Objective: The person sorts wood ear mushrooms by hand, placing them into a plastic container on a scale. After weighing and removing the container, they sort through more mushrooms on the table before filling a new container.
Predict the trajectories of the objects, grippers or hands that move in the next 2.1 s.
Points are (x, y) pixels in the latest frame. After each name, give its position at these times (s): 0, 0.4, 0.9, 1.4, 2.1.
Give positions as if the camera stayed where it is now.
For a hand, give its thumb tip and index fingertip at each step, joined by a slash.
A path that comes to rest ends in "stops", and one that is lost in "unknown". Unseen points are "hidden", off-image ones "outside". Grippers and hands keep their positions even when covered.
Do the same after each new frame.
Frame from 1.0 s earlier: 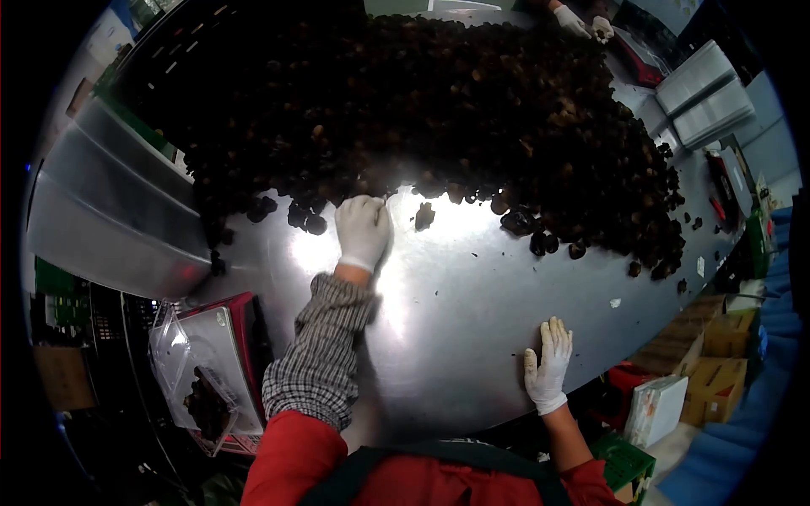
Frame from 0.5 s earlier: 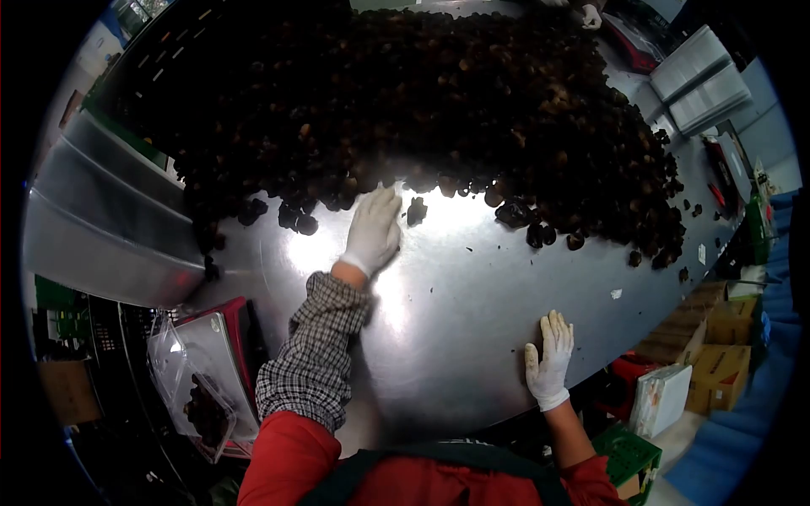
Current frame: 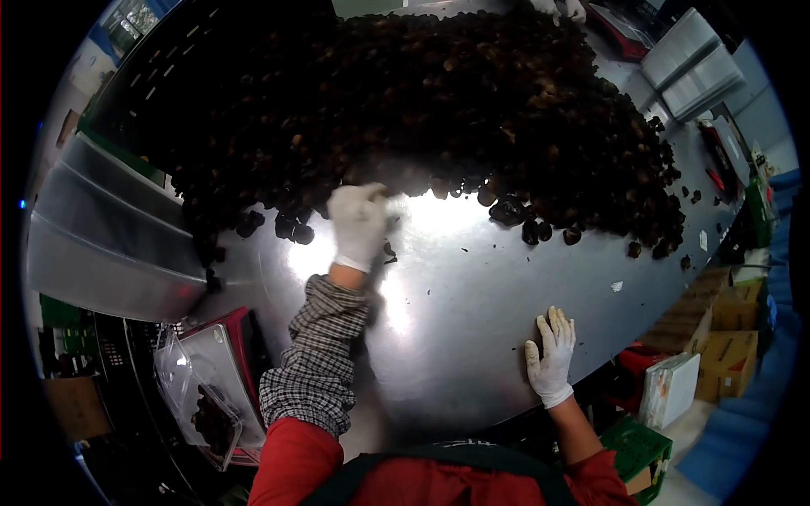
left hand: (377, 196)/(375, 189) (450, 282)/(442, 234) (486, 306)/(488, 259) (426, 337)/(408, 294) (359, 344)/(343, 315)
right hand: (528, 343)/(542, 318) (528, 344)/(541, 319) (535, 343)/(556, 315) (503, 350)/(534, 316) (566, 393)/(597, 378)

